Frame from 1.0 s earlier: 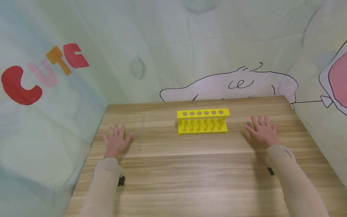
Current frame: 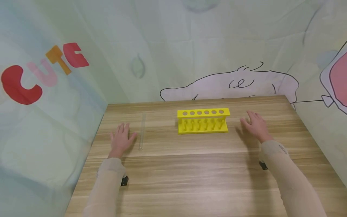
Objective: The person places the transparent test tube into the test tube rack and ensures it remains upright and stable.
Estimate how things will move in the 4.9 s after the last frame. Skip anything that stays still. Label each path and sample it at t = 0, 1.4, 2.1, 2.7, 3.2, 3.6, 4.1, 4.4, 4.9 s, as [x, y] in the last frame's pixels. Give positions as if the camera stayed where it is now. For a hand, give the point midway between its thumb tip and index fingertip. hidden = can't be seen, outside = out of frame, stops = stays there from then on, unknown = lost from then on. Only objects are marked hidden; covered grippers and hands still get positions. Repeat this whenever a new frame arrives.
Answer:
left hand: [126, 128] [131, 128] [132, 127] [133, 127] [135, 126] stops
right hand: [237, 114] [224, 107] [220, 105] [218, 104] [216, 105] [216, 106] stops

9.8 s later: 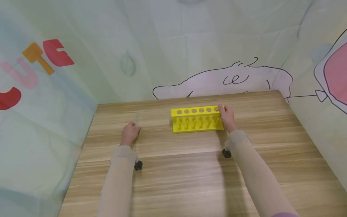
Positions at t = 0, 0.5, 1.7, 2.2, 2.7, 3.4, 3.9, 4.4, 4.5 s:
transparent test tube: [136, 132] [136, 132] [135, 127] [137, 125] [139, 122] [142, 119] [145, 118] [148, 116] [148, 116]
left hand: [131, 125] [131, 126] [132, 122] [134, 118] [136, 116] [139, 115] [142, 114] [146, 114] [146, 114]

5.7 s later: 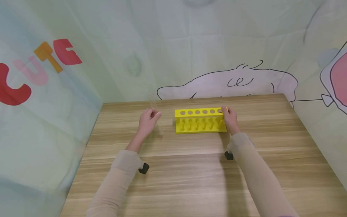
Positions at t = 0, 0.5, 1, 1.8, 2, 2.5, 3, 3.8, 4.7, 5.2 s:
transparent test tube: [155, 115] [156, 112] [157, 110] [158, 107] [158, 107] [160, 104] [163, 102] [166, 100] [174, 97] [178, 96]
left hand: [154, 113] [155, 111] [156, 109] [156, 106] [156, 105] [158, 102] [160, 100] [163, 98] [172, 95] [174, 94]

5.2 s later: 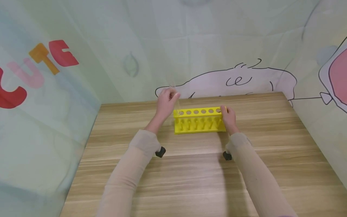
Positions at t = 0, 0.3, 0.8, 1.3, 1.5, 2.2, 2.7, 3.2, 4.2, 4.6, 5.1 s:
transparent test tube: [176, 96] [178, 96] [179, 97] [180, 97] [180, 98] [180, 99] [180, 101] [181, 103] [181, 104] stops
left hand: [172, 94] [174, 94] [176, 94] [176, 94] [176, 95] [176, 96] [177, 97] [177, 98] [177, 100] stops

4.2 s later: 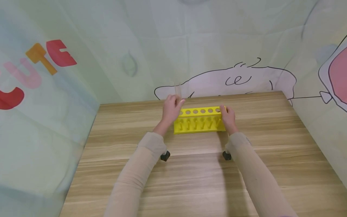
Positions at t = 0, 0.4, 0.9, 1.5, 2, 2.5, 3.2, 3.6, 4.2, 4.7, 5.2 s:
transparent test tube: [180, 104] [180, 105] [180, 106] [180, 107] [180, 108] [180, 109] [180, 110] stops
left hand: [176, 100] [177, 101] [176, 102] [176, 102] [176, 104] [177, 105] [177, 106] stops

